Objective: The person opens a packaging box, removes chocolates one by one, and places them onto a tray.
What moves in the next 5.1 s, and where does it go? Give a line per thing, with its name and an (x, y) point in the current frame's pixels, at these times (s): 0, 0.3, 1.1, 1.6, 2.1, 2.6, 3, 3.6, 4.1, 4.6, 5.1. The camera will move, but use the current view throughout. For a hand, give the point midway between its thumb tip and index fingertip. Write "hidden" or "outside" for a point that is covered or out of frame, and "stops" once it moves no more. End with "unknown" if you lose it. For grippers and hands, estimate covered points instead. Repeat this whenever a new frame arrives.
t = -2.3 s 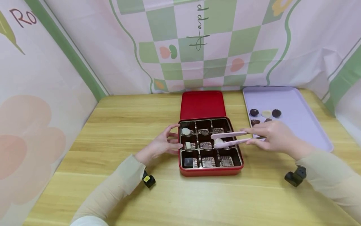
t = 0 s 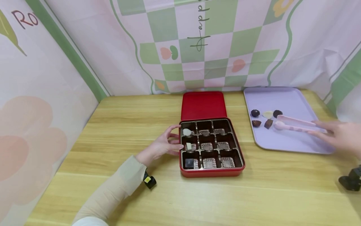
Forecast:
pink tongs: (299, 126) (301, 123) (274, 122) (250, 122) (221, 123) (208, 122) (202, 122) (196, 125) (195, 127) (197, 127) (201, 125)
right hand: (318, 128) (317, 124) (292, 124) (266, 124) (236, 123) (221, 119) (217, 120) (209, 123) (209, 126) (210, 124) (215, 122)

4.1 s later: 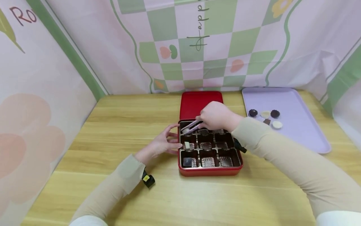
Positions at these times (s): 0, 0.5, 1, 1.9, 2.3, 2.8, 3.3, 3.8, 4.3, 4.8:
pink tongs: (194, 126) (196, 126) (199, 124) (216, 125) (225, 126) (236, 126) (255, 126) (272, 128) (276, 131) (275, 132)
heart-shaped white chocolate: (186, 131) (185, 130) (187, 128) (201, 127) (209, 127) (219, 126) (237, 124) (254, 126) (258, 130) (258, 132)
right hand: (207, 125) (209, 124) (214, 121) (230, 123) (239, 124) (253, 126) (270, 127) (286, 130) (294, 132) (294, 134)

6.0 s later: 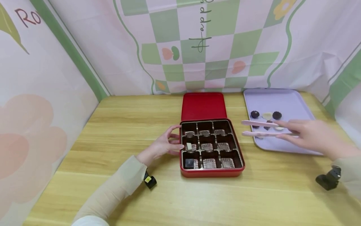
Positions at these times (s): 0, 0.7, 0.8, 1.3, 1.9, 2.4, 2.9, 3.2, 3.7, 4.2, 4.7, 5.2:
pink tongs: (266, 129) (238, 127) (234, 127) (212, 134) (201, 138) (198, 140) (198, 140) (200, 139) (206, 135) (215, 131) (230, 131) (242, 132)
square white chocolate: (189, 146) (189, 146) (189, 146) (189, 146) (189, 146) (189, 146) (188, 147) (189, 145) (191, 140) (198, 135) (212, 133) (223, 133)
right hand: (283, 131) (257, 127) (251, 127) (227, 131) (216, 133) (211, 136) (212, 137) (215, 135) (221, 132) (230, 129) (247, 131) (259, 132)

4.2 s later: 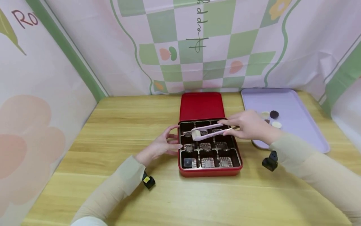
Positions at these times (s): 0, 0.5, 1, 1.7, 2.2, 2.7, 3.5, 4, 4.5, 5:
pink tongs: (212, 131) (228, 131) (239, 131) (264, 130) (287, 131) (291, 134) (292, 133) (275, 131) (251, 130) (219, 142)
square white chocolate: (196, 134) (210, 133) (221, 132) (244, 130) (265, 129) (270, 132) (274, 134) stops
right hand: (228, 128) (244, 130) (256, 131) (281, 133) (303, 134) (306, 138) (309, 136) (293, 134) (267, 132) (234, 139)

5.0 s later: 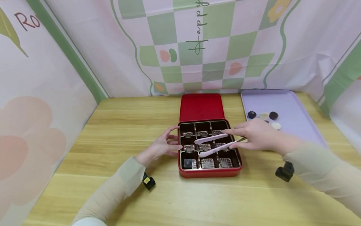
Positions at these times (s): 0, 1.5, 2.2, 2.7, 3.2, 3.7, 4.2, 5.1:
pink tongs: (218, 143) (198, 155) (197, 156) (195, 158) (197, 157) (202, 152) (219, 138) (268, 132)
square dark chocolate: (187, 163) (187, 163) (187, 163) (188, 165) (188, 164) (191, 157) (204, 141) (250, 130)
right hand: (233, 140) (211, 149) (213, 152) (208, 152) (212, 151) (218, 147) (235, 136) (283, 135)

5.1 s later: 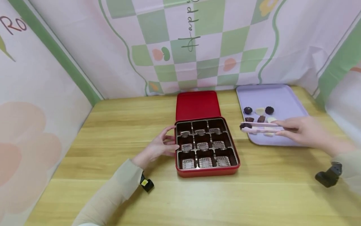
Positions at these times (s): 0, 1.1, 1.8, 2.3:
pink tongs: (265, 128) (298, 130) (281, 137) (267, 155)
square dark chocolate: (246, 126) (276, 129) stops
right hand: (280, 131) (318, 136) (300, 141) (284, 155)

